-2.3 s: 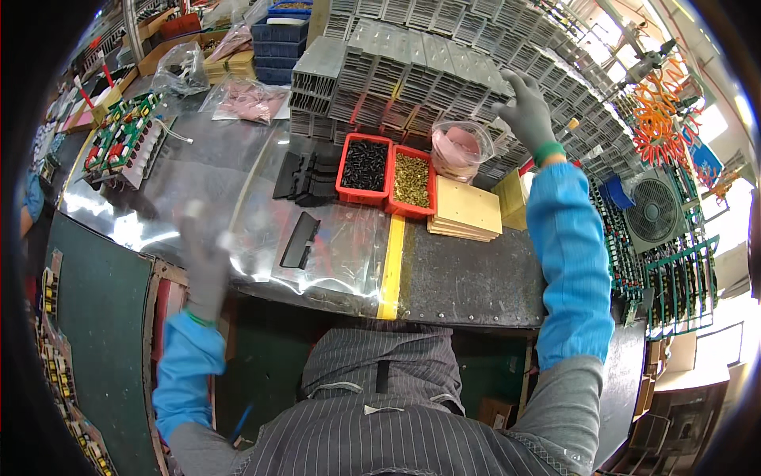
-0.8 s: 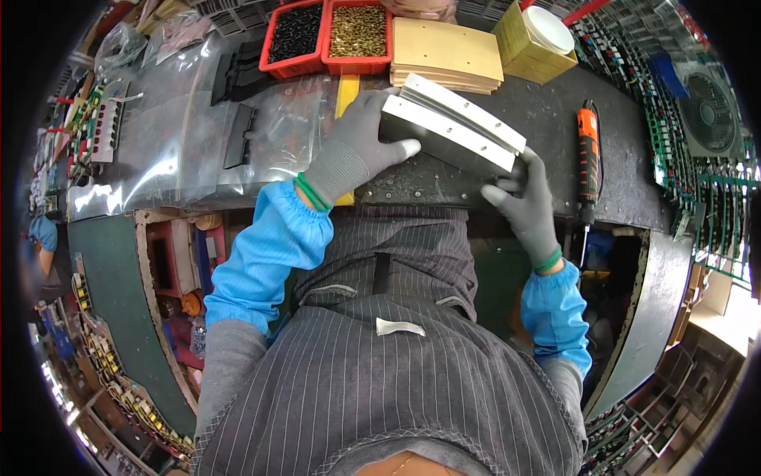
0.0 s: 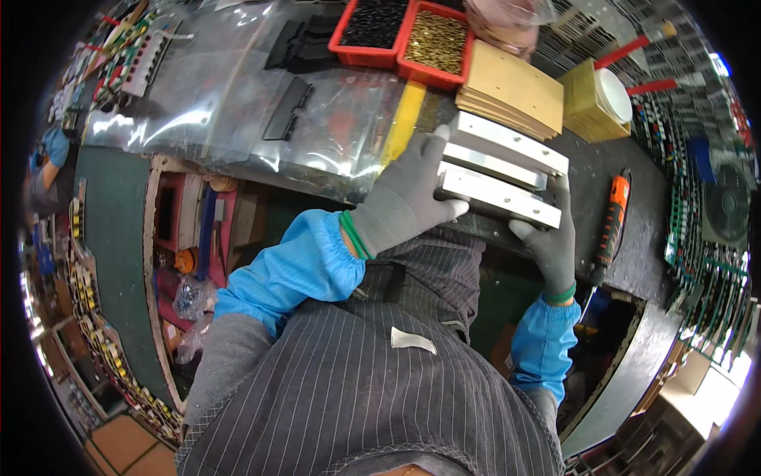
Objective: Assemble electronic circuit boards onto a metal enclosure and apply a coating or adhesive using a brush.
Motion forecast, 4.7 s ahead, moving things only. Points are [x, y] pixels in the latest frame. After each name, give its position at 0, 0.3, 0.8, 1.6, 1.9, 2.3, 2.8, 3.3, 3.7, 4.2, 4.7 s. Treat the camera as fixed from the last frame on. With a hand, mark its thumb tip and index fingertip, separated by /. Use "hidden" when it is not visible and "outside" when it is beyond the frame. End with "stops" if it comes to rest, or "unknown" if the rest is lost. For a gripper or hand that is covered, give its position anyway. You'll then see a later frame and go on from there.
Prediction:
aluminium heat sink: [510, 144] [517, 145] [533, 146] [533, 140] [533, 140] [533, 140] [533, 140] [533, 140] [533, 140] [533, 140] hidden
green circuit board with yellow transformers and wires: hidden hidden [78, 303] [78, 303] [79, 303] [83, 304] [80, 287] [77, 286] [99, 248] [88, 212] [519, 160]
left hand: [456, 202]/[440, 128] [463, 200]/[447, 127] [454, 193]/[432, 123] [113, 242]/[100, 253] [113, 240]/[99, 249] [107, 248]/[95, 256] [102, 244]/[102, 243] [122, 218]/[120, 206] [112, 238]/[108, 211] [96, 211]/[88, 189] [525, 149]/[542, 101]
right hand: [512, 224]/[555, 171] [514, 224]/[558, 173] [549, 223]/[570, 178] [584, 199]/[592, 183] [586, 202]/[593, 186] [583, 201]/[587, 182] [582, 205]/[588, 187] [579, 203]/[588, 186] [582, 210]/[587, 187] [572, 220]/[577, 195] [572, 216]/[580, 200]

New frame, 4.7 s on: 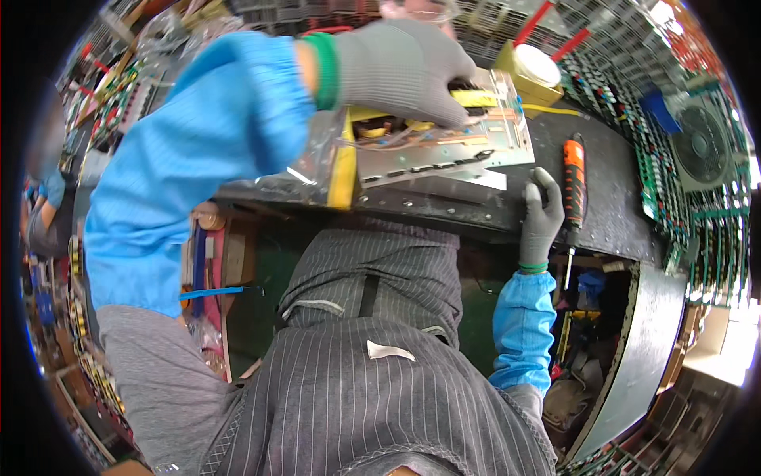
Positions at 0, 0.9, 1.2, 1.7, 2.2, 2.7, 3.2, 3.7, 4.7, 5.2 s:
green circuit board with yellow transformers and wires: [442, 129] [477, 143] [480, 146] [480, 145] [481, 145] [472, 141] stops
left hand: [443, 116]/[455, 79] [425, 132]/[444, 97] [422, 134]/[443, 106] [432, 130]/[446, 103] [426, 127]/[443, 103] [383, 164]/[389, 140] [405, 148]/[400, 132] [439, 150]/[443, 111] [428, 138]/[408, 113] [458, 143]/[449, 95]
right hand: [530, 189]/[536, 172] [525, 179]/[510, 171] [508, 179]/[504, 174] [507, 184]/[503, 174] [513, 180]/[502, 175] [550, 215]/[539, 204] [537, 200]/[538, 171] [565, 146]/[553, 123] [532, 155]/[517, 120] [531, 150]/[516, 119]

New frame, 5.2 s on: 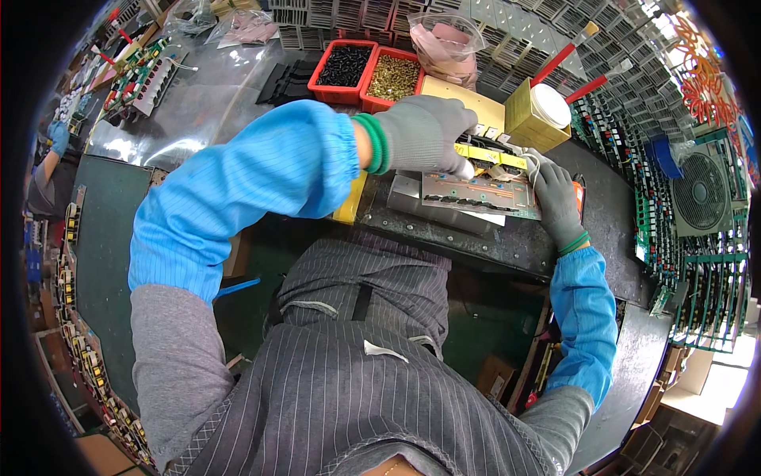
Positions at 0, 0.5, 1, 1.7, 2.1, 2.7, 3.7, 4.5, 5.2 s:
green circuit board with yellow transformers and wires: [480, 177] [481, 178] [483, 175] [519, 183] [505, 187] [482, 184] stops
orange and black electric screwdriver: [578, 201] [578, 201] [578, 201] [578, 201] [578, 201] [578, 201] [578, 201] [578, 201] [590, 224]
left hand: [467, 176]/[465, 127] [471, 175]/[461, 137] [417, 164]/[427, 126] [416, 157]/[433, 133] [407, 165]/[413, 151] [398, 165]/[406, 145] [400, 129]/[407, 112] [403, 88]/[405, 83] [477, 184]/[481, 175]

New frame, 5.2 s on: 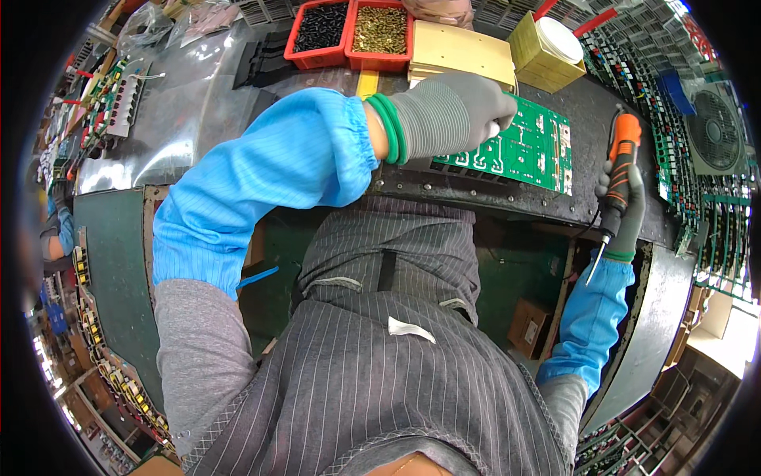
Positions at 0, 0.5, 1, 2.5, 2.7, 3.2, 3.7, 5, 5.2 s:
orange and black electric screwdriver: [620, 169] [658, 217] [674, 218] [632, 125] [618, 114] [607, 113] [621, 114] [617, 144] [617, 134]
left hand: [495, 132]/[498, 121] [380, 43]/[384, 33] [415, 42]/[418, 37] [442, 162]/[463, 80] [442, 165]/[458, 81] [443, 162]/[456, 78] [461, 166]/[487, 109] [480, 150]/[480, 134] [454, 161]/[481, 105]
right hand: [632, 168]/[614, 158] [660, 244]/[656, 179] [698, 263]/[707, 171] [654, 111]/[651, 74] [633, 82]/[631, 67] [632, 67]/[624, 44] [636, 49]/[624, 28] [699, 157]/[692, 106] [697, 126]/[685, 84]

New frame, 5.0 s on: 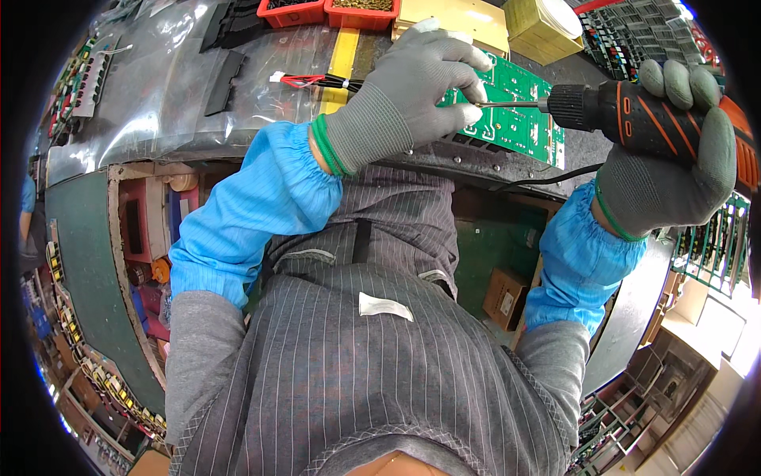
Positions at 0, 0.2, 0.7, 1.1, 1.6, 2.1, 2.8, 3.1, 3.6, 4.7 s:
orange and black electric screwdriver: [652, 119] [645, 107] [620, 74] [593, 54] [598, 52] [630, 72] [654, 119] [649, 108] [635, 55] [605, 27]
left hand: [467, 114]/[469, 98] [437, 125]/[471, 68] [396, 112]/[459, 45] [395, 113]/[459, 45] [396, 115]/[460, 46] [439, 162]/[472, 97] [471, 113]/[471, 95] [472, 115]/[469, 96] [394, 68]/[413, 33] [392, 62]/[420, 35]
right hand: [708, 150]/[703, 101] [707, 120]/[698, 79] [666, 62]/[644, 16] outside [629, 9]/outside [654, 62]/[638, 25] [720, 177]/[711, 111] [702, 130]/[699, 82] [655, 53]/[648, 21] outside

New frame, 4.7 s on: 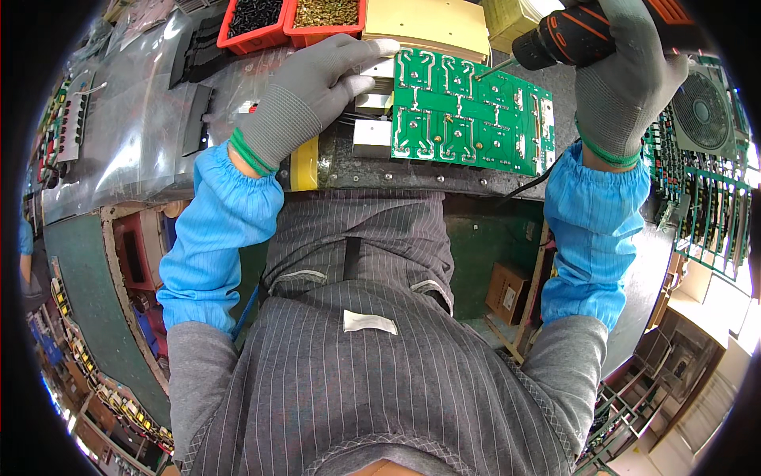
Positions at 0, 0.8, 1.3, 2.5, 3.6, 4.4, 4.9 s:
aluminium heat sink: [409, 145] [409, 145] [409, 145] [409, 145] [409, 145] [434, 181] [466, 99]
aluminium heat sink: [411, 74] [411, 74] [411, 74] [411, 74] [411, 74] [436, 107] hidden
green circuit board with yellow transformers and wires: [471, 112] [471, 113] [475, 117] [470, 108] [478, 112] [473, 145] [484, 141]
orange and black electric screwdriver: [597, 29] [614, 80] [633, 109] [585, 4] [698, 100] [589, 129] [589, 129]
left hand: [361, 79]/[388, 46] [375, 81]/[389, 48] [439, 126]/[443, 101] [378, 73]/[386, 43] [372, 80]/[379, 46] [346, 82]/[342, 118] [386, 80]/[376, 75]
right hand: outside [652, 59]/[635, 17] [702, 128]/[683, 58] unknown

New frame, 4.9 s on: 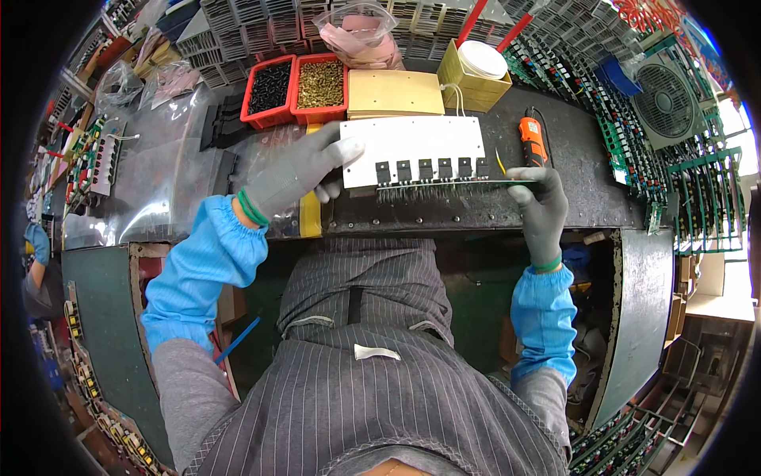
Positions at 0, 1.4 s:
aluminium heat sink: [411, 148] [414, 164]
red-handled brush: [518, 30] [577, 72]
left hand: [362, 146]/[360, 145] [369, 162]/[353, 129]
right hand: [511, 190]/[519, 180] [542, 48]/[529, 49]

